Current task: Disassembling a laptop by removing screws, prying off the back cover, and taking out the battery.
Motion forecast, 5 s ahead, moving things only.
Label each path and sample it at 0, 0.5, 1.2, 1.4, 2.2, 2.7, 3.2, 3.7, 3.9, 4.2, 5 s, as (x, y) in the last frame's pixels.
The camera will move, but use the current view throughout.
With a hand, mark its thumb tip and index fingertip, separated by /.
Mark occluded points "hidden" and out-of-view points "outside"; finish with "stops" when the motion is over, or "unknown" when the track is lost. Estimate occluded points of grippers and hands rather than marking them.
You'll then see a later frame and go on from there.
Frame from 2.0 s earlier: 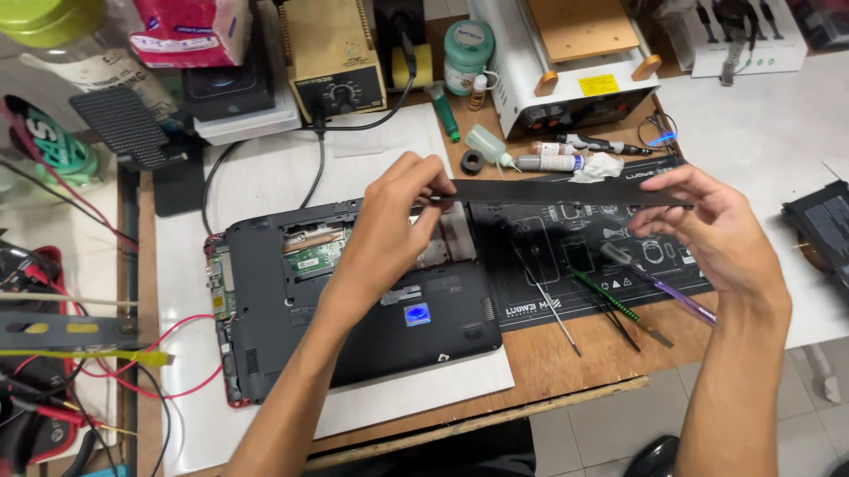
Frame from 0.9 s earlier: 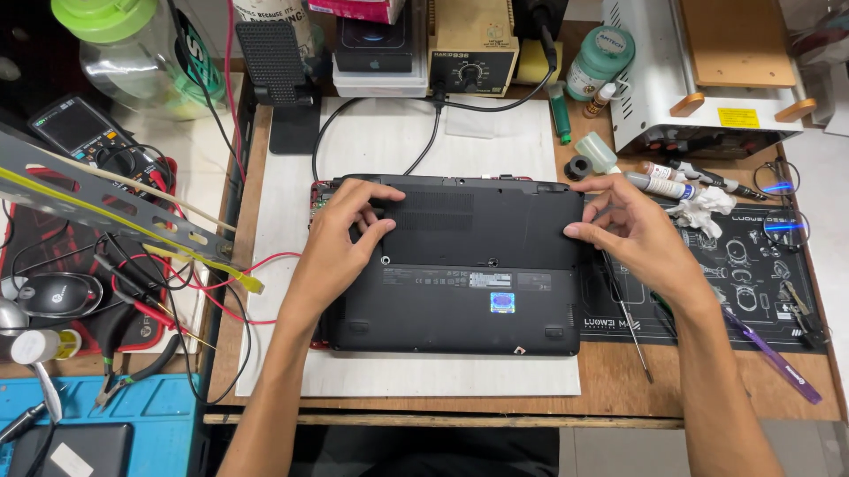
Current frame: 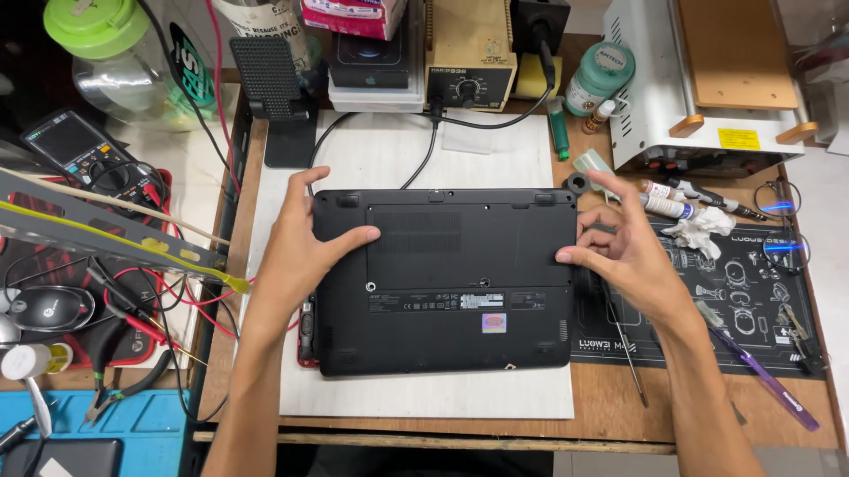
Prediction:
black laptop back cover: (444, 281) (441, 283) (442, 284) (443, 288) (444, 306) (469, 318) (542, 251) (517, 231) (574, 238) (647, 187) (732, 96)
small black access panel: (468, 246) (467, 250) (470, 254) (471, 260) (466, 274) (493, 286) hidden hidden hidden hidden hidden
left hand: (372, 233)/(322, 169) (371, 268)/(362, 244) (363, 241)/(353, 227) (369, 236)/(357, 222) (375, 239)/(362, 230) (405, 245)/(387, 238) (261, 214)/(355, 191) (451, 254)/(448, 218) (482, 228)/(481, 193) (562, 162)/(554, 162) (662, 80)/(623, 64)
right hand: (561, 254)/(587, 173) (574, 238)/(572, 212) (582, 224)/(572, 212) (576, 209)/(573, 216) (504, 240)/(557, 186) (475, 245)/(509, 241) (671, 274)/(698, 230) (563, 432)/(576, 331) (693, 251)/(704, 199) (755, 195)/(760, 170) (824, 117)/(822, 109)

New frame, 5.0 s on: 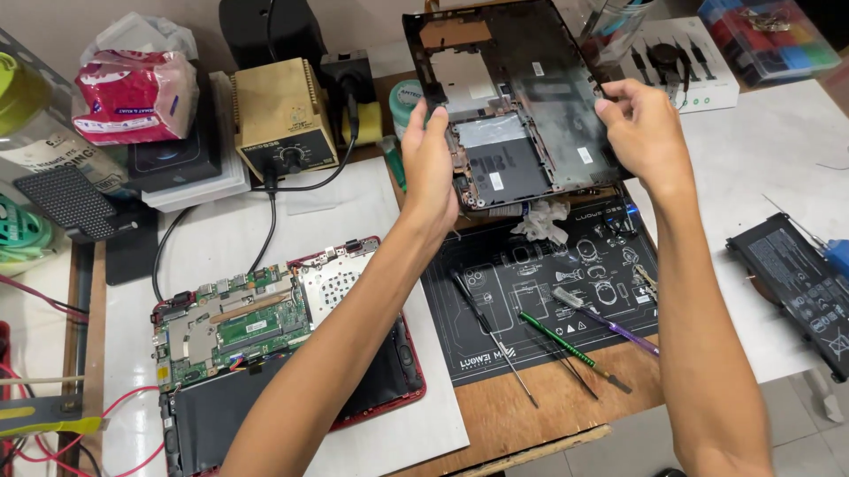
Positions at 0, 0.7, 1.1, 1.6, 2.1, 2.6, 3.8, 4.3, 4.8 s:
black screwdriver with blue cap: (488, 331) (488, 331) (488, 331) (488, 331) (488, 331) (488, 331) (381, 309) (381, 308) (371, 304)
left hand: (440, 113)/(419, 102) (373, 174)/(401, 175) (187, 297)/(189, 295) (151, 322)/(173, 305) (150, 343)/(183, 324) (214, 342)/(232, 332) (361, 292)/(385, 293) (366, 295)/(387, 294) (368, 319)/(410, 291)
right hand: (601, 102)/(602, 94) (451, 178)/(452, 179) (363, 293)/(356, 269) (345, 298)/(339, 280) (350, 306)/(336, 308) (456, 308)/(473, 298) (401, 306)/(412, 288) (399, 305)/(410, 286) (384, 311)/(395, 290)

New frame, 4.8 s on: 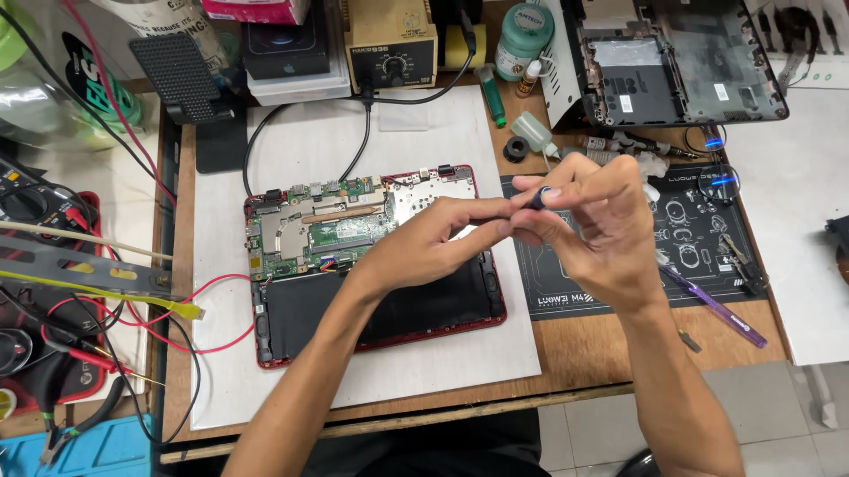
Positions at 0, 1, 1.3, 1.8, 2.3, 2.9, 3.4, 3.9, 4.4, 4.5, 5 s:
black screwdriver with blue cap: (531, 205) (517, 196) (524, 198) (525, 199) (594, 159) (659, 134) (486, 176) (348, 198) (213, 250) (193, 258) (160, 271)
left hand: (512, 225)/(547, 207) (507, 219)/(529, 164) (519, 232)/(509, 231) (487, 265)/(485, 240) (510, 229)/(496, 233) (519, 193)/(517, 194) (354, 208)/(362, 215) (295, 237)/(304, 242) (233, 260)/(261, 255) (224, 268)/(255, 257) (200, 293)/(243, 266)
right hand: (525, 221)/(559, 195) (531, 187)/(546, 167) (533, 206)/(554, 183) (519, 219)/(554, 175) (596, 160)/(656, 121) (664, 126)/(741, 114) (509, 154)/(558, 125) (378, 173)/(407, 131) (259, 236)/(264, 195) (244, 249)/(243, 210) (193, 273)/(179, 236)

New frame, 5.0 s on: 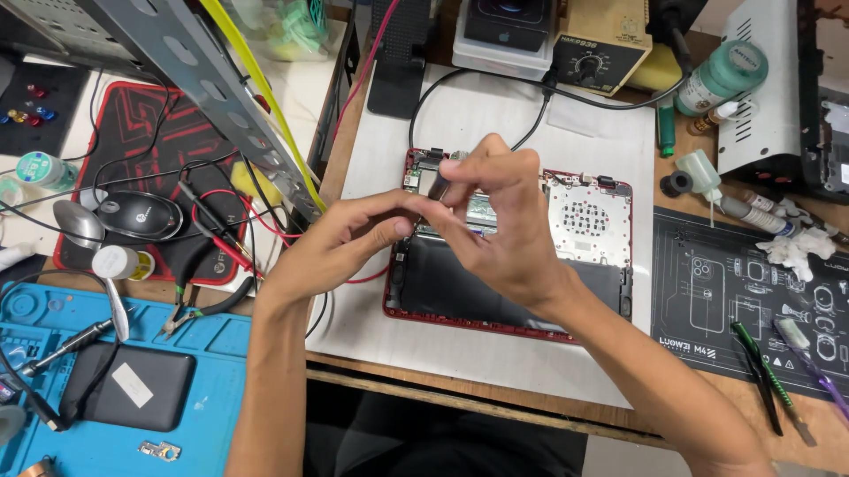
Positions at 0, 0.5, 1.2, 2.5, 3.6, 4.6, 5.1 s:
black screwdriver with blue cap: (436, 193) (403, 201) (421, 186) (413, 188) (566, 215) (693, 241) (599, 260)
left hand: (410, 225)/(440, 212) (420, 213)/(416, 173) (428, 205)/(437, 203) (428, 249)/(414, 197) (538, 218)/(551, 221) (598, 216)/(609, 211) (439, 236)/(442, 234)
right hand: (414, 205)/(450, 166) (397, 216)/(407, 175) (434, 173)/(429, 163) (422, 199)/(428, 153) (562, 224)/(568, 215) (679, 248)/(677, 241) (596, 268)/(589, 260)

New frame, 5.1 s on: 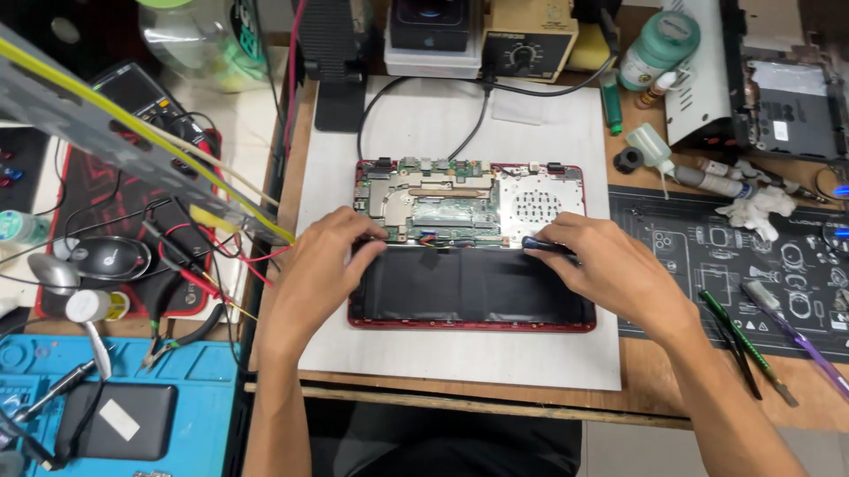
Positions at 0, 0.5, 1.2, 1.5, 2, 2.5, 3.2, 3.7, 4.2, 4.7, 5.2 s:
black laptop back cover: (793, 82) (793, 82) (793, 82) (793, 82) (793, 82) (793, 82) (793, 82) outside (693, 132) (498, 249) (455, 264)
flat black laptop battery: (471, 285) (470, 285) (488, 240) (505, 261) (581, 270) (638, 264) (721, 256) (769, 231) (749, 231) (606, 277) (547, 278)
black screwdriver with blue cap: (547, 246) (539, 231) (577, 215) (592, 266) (661, 278) (750, 288) outside outside outside (707, 272) (608, 240)
left hand: (381, 243)/(386, 240) (357, 268)/(374, 236) (385, 204)/(391, 202) (470, 223)/(459, 194) (581, 213)/(575, 193) (610, 168)/(646, 185) (736, 163)/(744, 132) (710, 140)/(698, 137) (489, 127)/(511, 137) (370, 144)/(383, 178) (361, 165)/(371, 178)
right hand: (543, 255)/(538, 247) (511, 267)/(533, 257) (546, 228)/(549, 235) (568, 276)/(577, 280) (610, 286)/(630, 238) (704, 280)/(700, 267) (801, 282)/(797, 268) (840, 266)/(846, 257) (832, 262)/(826, 247) (661, 274)/(643, 269) (576, 262)/(589, 279)

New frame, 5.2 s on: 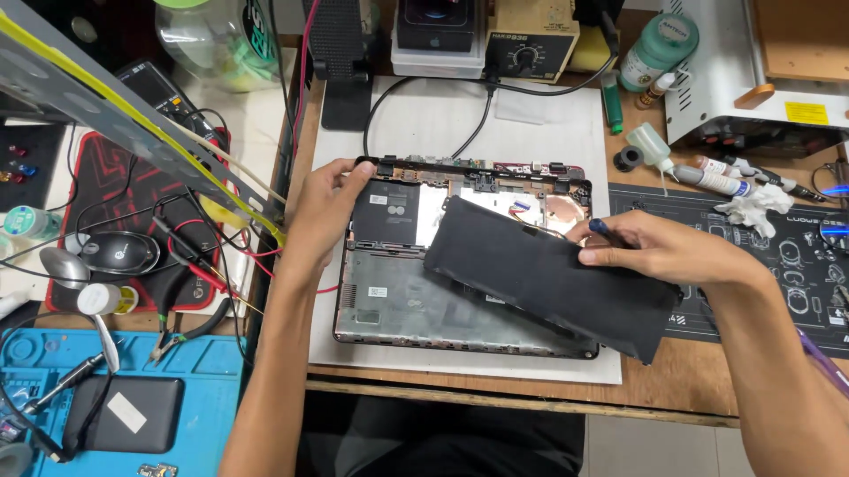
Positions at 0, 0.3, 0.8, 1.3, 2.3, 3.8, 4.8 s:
black laptop back cover: (462, 258) (468, 257) (468, 257) (468, 257) (468, 257) (472, 255) (533, 235)
flat black laptop battery: (550, 276) (541, 251) (486, 199) (483, 292) (469, 302) (467, 304) (500, 282)
black screwdriver with blue cap: (610, 236) (626, 217) (595, 225) (665, 270) (608, 273) (639, 263) (677, 287)
left hand: (368, 163)/(377, 176) (367, 188)/(349, 160) (503, 293)/(506, 194) (460, 330)/(509, 279) (337, 263)/(341, 237) (367, 272)/(357, 247) (400, 229)/(391, 180)
right hand: (579, 258)/(592, 275) (590, 237)/(571, 231) (547, 229)/(539, 235) (610, 278)/(589, 258) (577, 274)/(578, 282) (597, 270)/(613, 250) (636, 289)/(623, 261)

